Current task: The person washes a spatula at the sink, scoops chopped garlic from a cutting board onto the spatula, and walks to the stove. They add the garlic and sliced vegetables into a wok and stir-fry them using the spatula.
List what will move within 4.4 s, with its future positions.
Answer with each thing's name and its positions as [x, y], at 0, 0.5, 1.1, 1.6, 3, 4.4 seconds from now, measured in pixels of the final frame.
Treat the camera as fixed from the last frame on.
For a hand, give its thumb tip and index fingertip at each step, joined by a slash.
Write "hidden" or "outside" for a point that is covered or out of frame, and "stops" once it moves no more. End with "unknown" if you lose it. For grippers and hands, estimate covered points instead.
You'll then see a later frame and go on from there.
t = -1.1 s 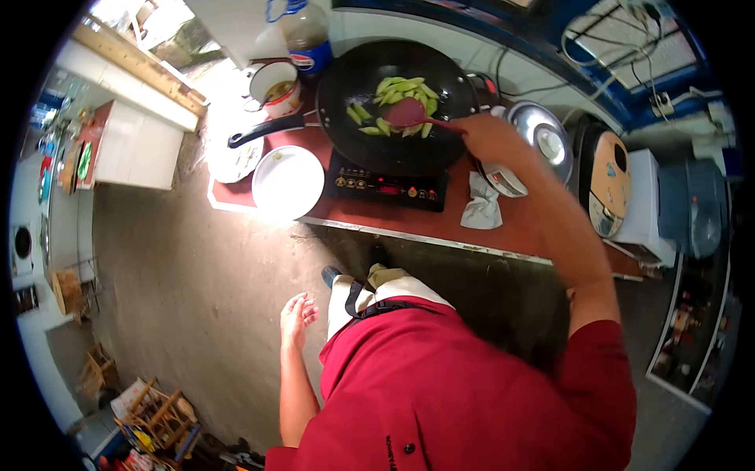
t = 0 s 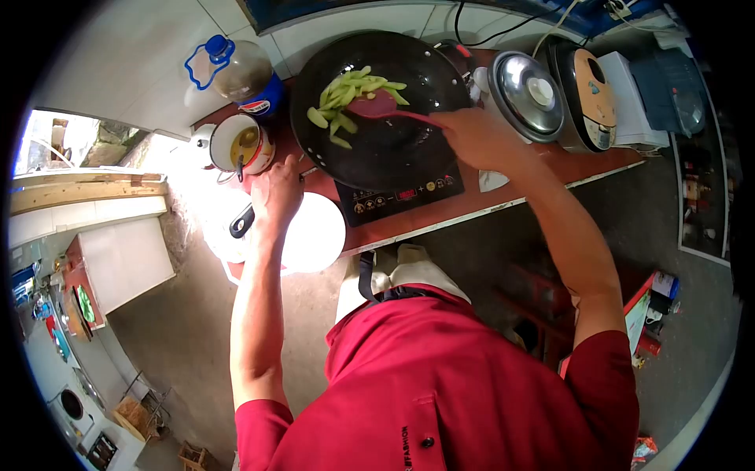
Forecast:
black wok with long handle: [380, 110] [378, 108] [377, 110] [376, 112] [396, 119] [392, 121]
red spatula: [385, 108] [361, 114] [399, 114] [435, 132] [425, 143] [442, 189]
sliced green vegetables: [350, 98] [356, 93] [374, 120] [369, 119] [396, 128] [390, 147]
left hand: [294, 175]/[290, 165] [290, 176]/[288, 171] [284, 181]/[284, 178] [315, 248]/[307, 223] [442, 261]/[422, 252] [379, 258]/[357, 220]
right hand: [450, 130]/[438, 120] [413, 140]/[402, 129] [460, 123]/[449, 115] [499, 147]/[490, 144] [478, 158]/[470, 157] [509, 176]/[495, 175]

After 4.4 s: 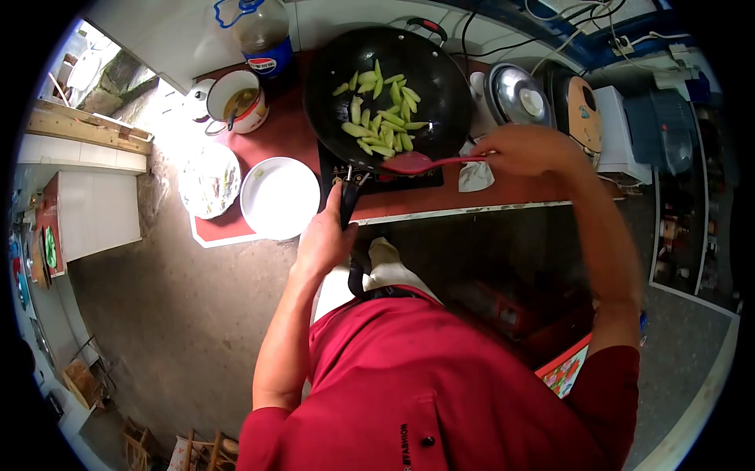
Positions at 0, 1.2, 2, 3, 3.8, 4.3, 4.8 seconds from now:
red spatula: [425, 162] [428, 107] [402, 94] [426, 96] [417, 105] [404, 125] [372, 66]
sliced green vegetables: [382, 114] [376, 106] [367, 82] [369, 100] [370, 104] [363, 101] [369, 97]
left hand: [350, 226]/[335, 186] [329, 185]/[307, 172] [325, 193]/[306, 168] [328, 184]/[307, 174] stops
right hand: [493, 157]/[479, 157] [482, 107]/[478, 106] [460, 112]/[451, 109] [487, 98]/[478, 94] [476, 108]/[468, 102] [463, 135]/[455, 132] [432, 100]/[419, 93]

